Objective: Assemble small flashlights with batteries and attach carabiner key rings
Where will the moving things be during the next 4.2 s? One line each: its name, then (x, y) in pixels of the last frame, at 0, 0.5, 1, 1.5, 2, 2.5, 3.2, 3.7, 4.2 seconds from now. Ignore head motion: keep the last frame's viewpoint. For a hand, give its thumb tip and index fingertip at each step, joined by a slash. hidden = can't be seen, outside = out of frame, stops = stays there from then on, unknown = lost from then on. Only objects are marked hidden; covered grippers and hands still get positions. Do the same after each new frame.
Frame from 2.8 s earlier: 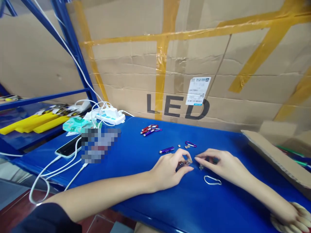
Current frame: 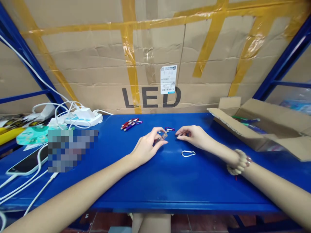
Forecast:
silver flashlight body: (162, 136) (163, 138) (166, 143) (168, 151) (167, 144) (167, 144) (166, 149) (160, 138) (160, 138)
flashlight end cap with ring: hidden (175, 135) (172, 142) (173, 151) (172, 144) (172, 145) (171, 149) (177, 142) (174, 142)
left hand: (165, 139)/(164, 131) (166, 140)/(169, 139) (166, 145)/(171, 145) (164, 151)/(172, 154) (165, 145)/(175, 145) (166, 145)/(174, 146) (167, 150)/(171, 152) (163, 138)/(165, 136) (163, 139)/(167, 135)
right hand: (176, 137)/(176, 136) (173, 137)/(176, 135) (171, 143)/(172, 143) (169, 152)/(174, 153) (169, 148)/(173, 149) (174, 146)/(174, 145) (169, 150)/(173, 152) (178, 140)/(179, 141) (179, 138)/(181, 135)

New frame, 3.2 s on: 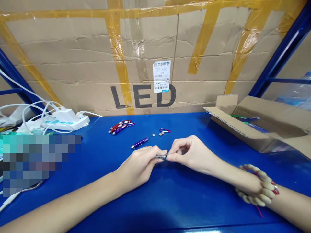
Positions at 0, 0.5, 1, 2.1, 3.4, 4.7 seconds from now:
silver flashlight body: (160, 157) (152, 143) (153, 143) (160, 148) (162, 155) (163, 160)
flashlight end cap with ring: (166, 157) (172, 147) stops
flashlight end cap with ring: hidden hidden hidden (167, 146) (167, 155) (168, 160)
left hand: (160, 157)/(166, 160) (156, 142)/(159, 140) (156, 144)/(160, 139) (161, 150)/(167, 151) (161, 156)/(170, 155) (164, 161)/(174, 158)
right hand: (163, 158)/(169, 159) (174, 144)/(175, 146) (175, 141)/(177, 137) (169, 146)/(168, 147) (165, 158)/(172, 161) (166, 159)/(172, 162)

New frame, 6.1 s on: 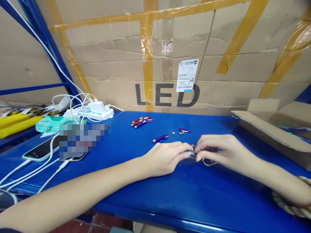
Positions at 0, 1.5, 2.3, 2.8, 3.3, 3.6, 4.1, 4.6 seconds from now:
silver flashlight body: (188, 153) (187, 157) (186, 149) (188, 155) (188, 152) (183, 150) (181, 147) (184, 153)
flashlight end cap with ring: (194, 155) (192, 160) (191, 150) (192, 156) (190, 153) (187, 151) (188, 148) (190, 154)
left hand: (188, 155)/(193, 154) (186, 159)/(190, 163) (187, 151)/(193, 152) (187, 156)/(193, 158) (187, 155)/(197, 149) (186, 151)/(194, 150) (186, 149)/(191, 150) (188, 155)/(191, 157)
right hand: (195, 156)/(197, 157) (193, 157)/(194, 166) (190, 149)/(194, 163) (190, 153)/(193, 162) (189, 151)/(194, 164) (189, 149)/(192, 156) (201, 147)/(195, 149) (201, 151)/(197, 154)

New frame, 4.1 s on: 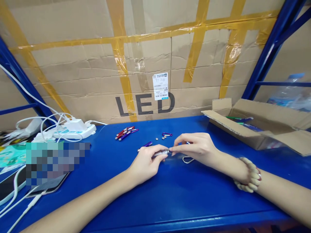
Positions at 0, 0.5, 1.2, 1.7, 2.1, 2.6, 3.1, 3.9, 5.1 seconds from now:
silver flashlight body: (162, 153) (165, 157) (163, 156) (151, 138) (157, 143) (159, 146) (155, 144) (134, 164) (134, 179)
flashlight end cap with ring: (169, 151) (171, 157) (168, 155) (172, 155) (174, 155) (174, 155) (174, 155) (174, 155) hidden
small flashlight end cap: hidden hidden hidden hidden hidden hidden hidden (186, 146) (152, 162)
left hand: (166, 154)/(171, 153) (168, 158)/(171, 160) (166, 157)/(168, 157) (157, 139)/(157, 135) (160, 147)/(162, 140) (162, 149)/(166, 144) (157, 145)/(160, 144) (136, 171)/(138, 163) (137, 184)/(137, 175)
right hand: (177, 149)/(173, 152) (177, 153)/(175, 156) (170, 153)/(171, 155) (174, 151)/(175, 151) (236, 111)/(228, 111) (246, 128)/(249, 126) (250, 123)/(261, 126) (189, 149)/(184, 142) (149, 165)/(153, 157)

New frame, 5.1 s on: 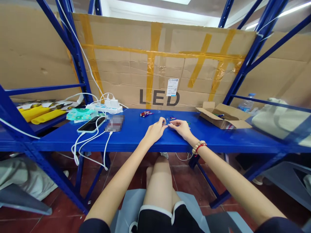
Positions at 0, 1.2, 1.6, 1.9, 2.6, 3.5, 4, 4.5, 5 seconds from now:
left hand: (166, 126)/(166, 123) (167, 123)/(167, 122) (167, 125)/(168, 125) (166, 125)/(169, 124) (167, 128)/(167, 125) (168, 126)/(169, 128) (168, 123)/(167, 128) (169, 125)/(172, 125) (167, 125)/(171, 122)

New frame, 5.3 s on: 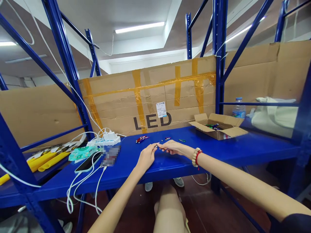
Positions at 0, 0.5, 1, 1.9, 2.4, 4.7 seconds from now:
silver flashlight body: (155, 146) (159, 149) (159, 151) (158, 149) (161, 152) (160, 151)
small flashlight end cap: (158, 145) (161, 147) (162, 150) stops
left hand: (156, 148)/(160, 144) (158, 149)/(162, 147) (159, 151)/(163, 152) (158, 151)/(163, 149) (162, 153)/(165, 154) (160, 152)/(163, 151)
right hand: (156, 144)/(163, 150) (162, 147)/(162, 146) (161, 149)/(163, 148) (158, 150)/(166, 152) (164, 153)/(169, 156) (160, 150)/(165, 155)

